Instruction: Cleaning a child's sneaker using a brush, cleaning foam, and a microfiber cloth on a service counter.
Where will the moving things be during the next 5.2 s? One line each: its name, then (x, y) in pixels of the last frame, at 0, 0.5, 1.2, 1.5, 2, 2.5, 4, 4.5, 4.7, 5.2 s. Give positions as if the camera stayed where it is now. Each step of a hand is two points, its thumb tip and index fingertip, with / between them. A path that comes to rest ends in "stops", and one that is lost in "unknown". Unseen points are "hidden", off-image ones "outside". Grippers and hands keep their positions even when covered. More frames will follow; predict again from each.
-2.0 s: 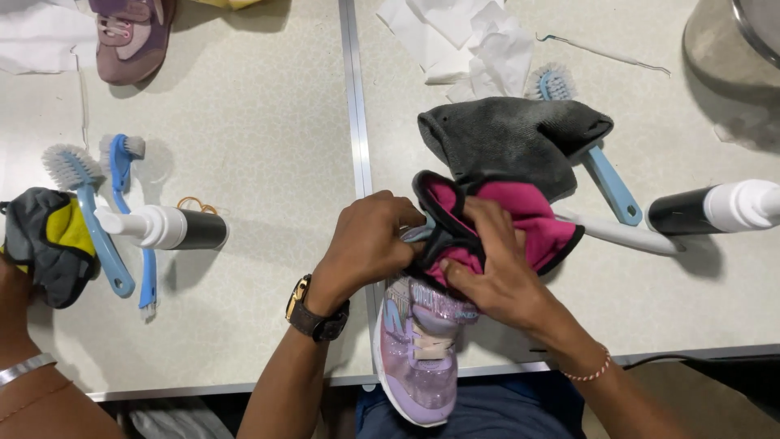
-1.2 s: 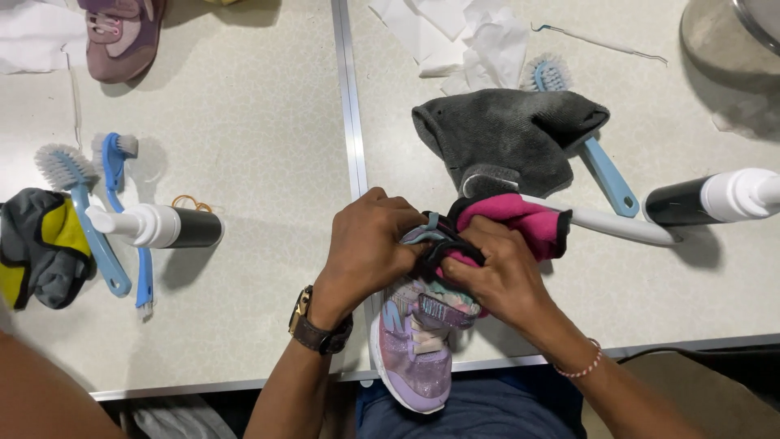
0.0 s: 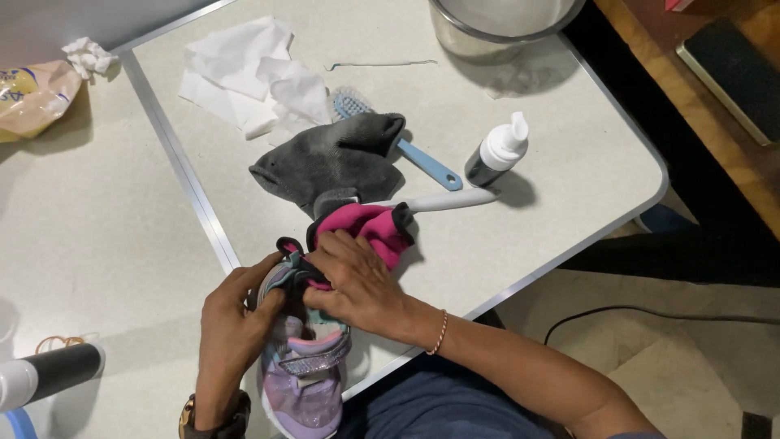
glittery lilac child's sneaker: (305, 354) (302, 349) (248, 335) (218, 332) (212, 336) (198, 318) (220, 318) (239, 326) (248, 313) (275, 311)
pink and grey microfiber cloth: (363, 234) (364, 236) (366, 244) (353, 234) (347, 236) (391, 291) stops
white-handled brush with grey pad: (414, 205) (414, 205) (414, 205) (414, 205) (414, 205) (414, 205) (414, 205) (392, 196) (392, 203) (361, 230)
left hand: (276, 293)/(282, 254) (274, 300)/(282, 259) (241, 278)/(224, 228) (212, 271)/(222, 229) (219, 265)/(247, 232) (199, 252)/(229, 236) (212, 253)/(247, 225) (244, 254)/(273, 241) (248, 242)/(274, 233) (252, 238)/(272, 227)
right hand: (309, 292)/(322, 280) (293, 294)/(318, 276) (307, 254)/(302, 257) (316, 219)/(311, 205) (291, 191)/(290, 197) (363, 275)/(336, 268) (388, 198)/(383, 158) (369, 193)/(363, 196) (362, 194)/(361, 210) (323, 228)/(339, 241)

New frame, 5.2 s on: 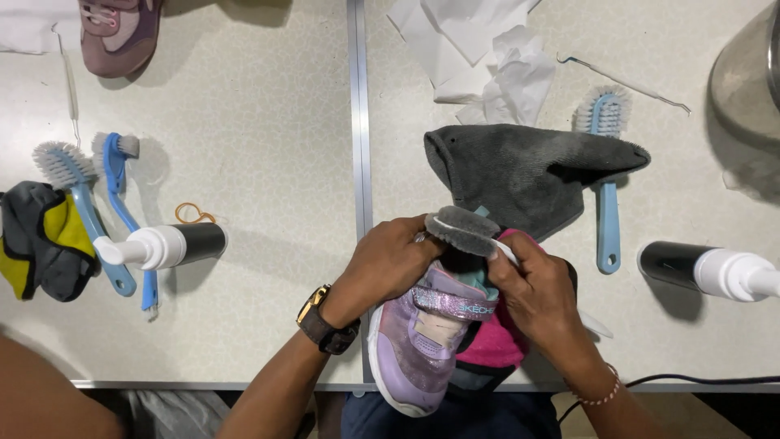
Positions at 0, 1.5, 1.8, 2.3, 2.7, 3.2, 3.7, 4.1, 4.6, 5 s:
glittery lilac child's sneaker: (427, 323) (421, 310) (416, 305) (429, 311) (429, 318) (427, 317) (423, 321) (431, 326) (427, 322) (421, 327)
white-handled brush with grey pad: (512, 259) (544, 261) (574, 278) (544, 281) (541, 274) (566, 286) (570, 286) (561, 286) (596, 270) (563, 295)
left hand: (443, 248)/(447, 228) (439, 247)/(444, 261) (436, 251)/(442, 257) (458, 261)/(448, 249) (456, 278)/(453, 267) (441, 267)/(445, 264) (451, 259)/(454, 265) (453, 270)/(454, 264) (451, 272)/(457, 270) (447, 272)/(452, 270)
right hand: (493, 252)/(494, 266) (506, 265)/(521, 273) (529, 274)/(548, 283) (484, 269)/(513, 277) (486, 267)/(510, 271) (513, 279)/(531, 284) (520, 275)/(540, 286) (505, 270)/(537, 282) (556, 242)/(566, 270) (508, 277)/(533, 294)

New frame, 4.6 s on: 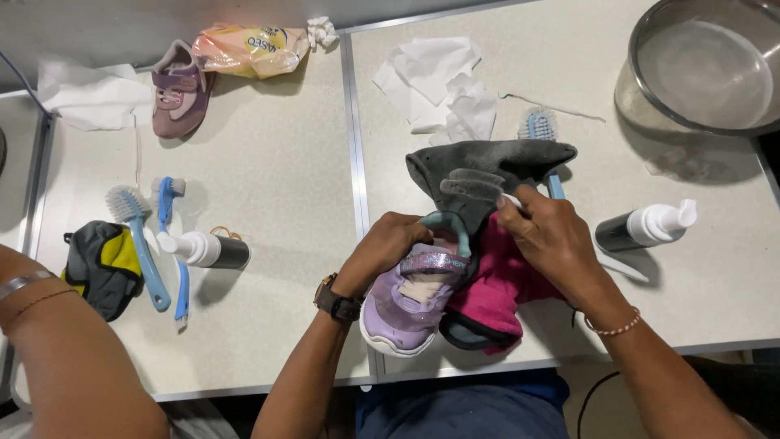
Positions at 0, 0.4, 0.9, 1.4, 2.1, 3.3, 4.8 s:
glittery lilac child's sneaker: (414, 287) (411, 295) (409, 294) (418, 294) (388, 287) (401, 316) (413, 259)
pink and grey microfiber cloth: (492, 295) (492, 295) (492, 295) (492, 295) (504, 279) (498, 279) (495, 281)
white-handled brush with grey pad: (534, 216) (510, 234) (530, 229) (507, 231) (525, 218) stops
left hand: (428, 238)/(435, 243) (425, 242)/(432, 247) (418, 236)/(423, 225) (421, 235)/(427, 224) (402, 242)/(413, 250) (444, 260)/(454, 267) (379, 230)/(364, 200)
right hand: (497, 195)/(516, 225) (464, 222)/(491, 242) (485, 222)/(510, 238) (465, 219)/(487, 237) (472, 282)/(463, 271) (459, 237)/(458, 256) (488, 242)/(483, 210)

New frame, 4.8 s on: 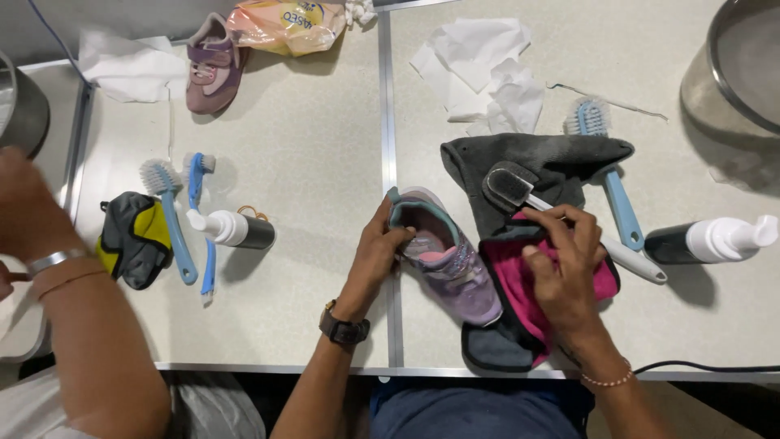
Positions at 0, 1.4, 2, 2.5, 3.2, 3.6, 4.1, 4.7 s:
glittery lilac child's sneaker: (446, 259) (401, 205) (425, 231) (415, 215) (421, 192) (401, 185) (411, 192) (427, 188)
pink and grey microfiber cloth: (534, 290) (545, 311) stops
white-handled brush with grey pad: (570, 224) (591, 184) (611, 172) (604, 188) (504, 268) (504, 242) (525, 245) (523, 235)
left hand: (413, 226)/(398, 192) (400, 245)/(405, 253) (419, 271)/(397, 204) (415, 250)/(388, 208) (403, 212)/(397, 202) (384, 197)/(404, 181) (417, 196)/(414, 185) (431, 186)/(428, 178)
right hand: (529, 248)/(526, 213) (586, 200)/(572, 204) (606, 184)/(588, 181) (594, 200)/(582, 191) (494, 269)/(492, 263) (493, 242)/(494, 240) (498, 243)/(504, 244) (485, 224)/(508, 239)

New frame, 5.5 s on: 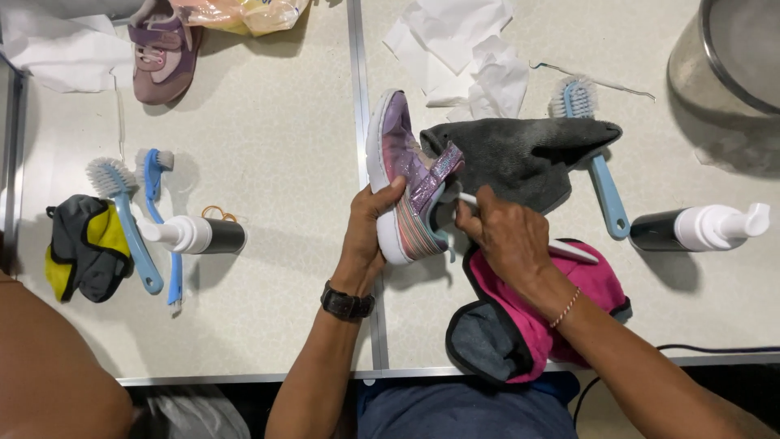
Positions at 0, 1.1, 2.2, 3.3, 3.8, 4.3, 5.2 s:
glittery lilac child's sneaker: (409, 180) (402, 171) (415, 173) (401, 174) (399, 186) (390, 188) (404, 204)
white-handled brush with grey pad: (497, 215) (489, 233) (500, 217) (495, 222) (524, 233) (510, 250) (514, 224)
left hand: (405, 178)/(408, 167) (390, 173)/(397, 163) (405, 174)/(414, 164) (385, 170)/(407, 161) (376, 186)/(401, 173) (362, 186)/(394, 171) (374, 198)/(408, 178)
right hand: (456, 209)/(486, 216) (444, 227)/(476, 236) (458, 218)/(491, 214) (455, 224)/(492, 226) (492, 234)/(515, 245) (489, 238)/(501, 271) (497, 229)/(504, 237)

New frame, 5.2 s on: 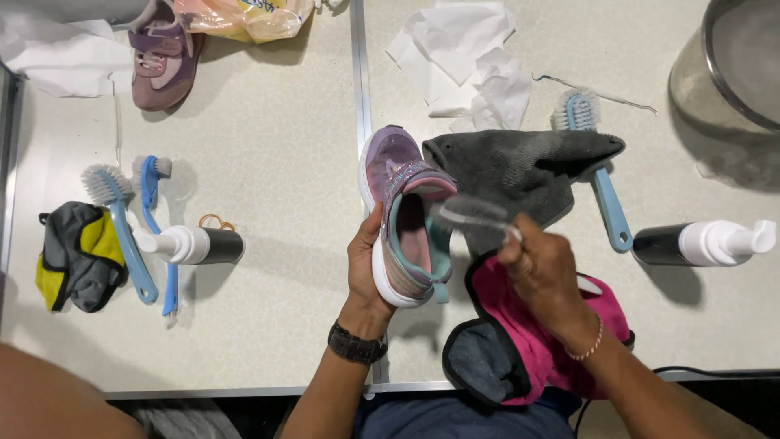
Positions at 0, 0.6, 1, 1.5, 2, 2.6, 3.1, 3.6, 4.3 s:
glittery lilac child's sneaker: (406, 216) (393, 208) (393, 205) (392, 204) (404, 204) (397, 183) (397, 181) (404, 181) (383, 184)
white-handled brush with grey pad: (518, 238) (538, 230) (506, 238) (498, 233) (486, 207) (479, 206) (476, 201) (478, 192) (551, 219)
left hand: (376, 210)/(410, 189) (366, 202)/(399, 177) (370, 213)/(396, 191) (377, 205)/(390, 180) (400, 205)/(401, 176) (386, 180)/(396, 152) (392, 177)/(402, 153) (400, 176)/(412, 153) (360, 185)/(377, 160)
right hand: (502, 243)/(508, 250) (542, 208)/(521, 241) (489, 218)/(498, 255) (495, 220)/(501, 254) (484, 201)/(477, 227) (475, 202)/(465, 229) (475, 211)/(458, 188) (473, 172)/(458, 217) (563, 173)/(516, 231)

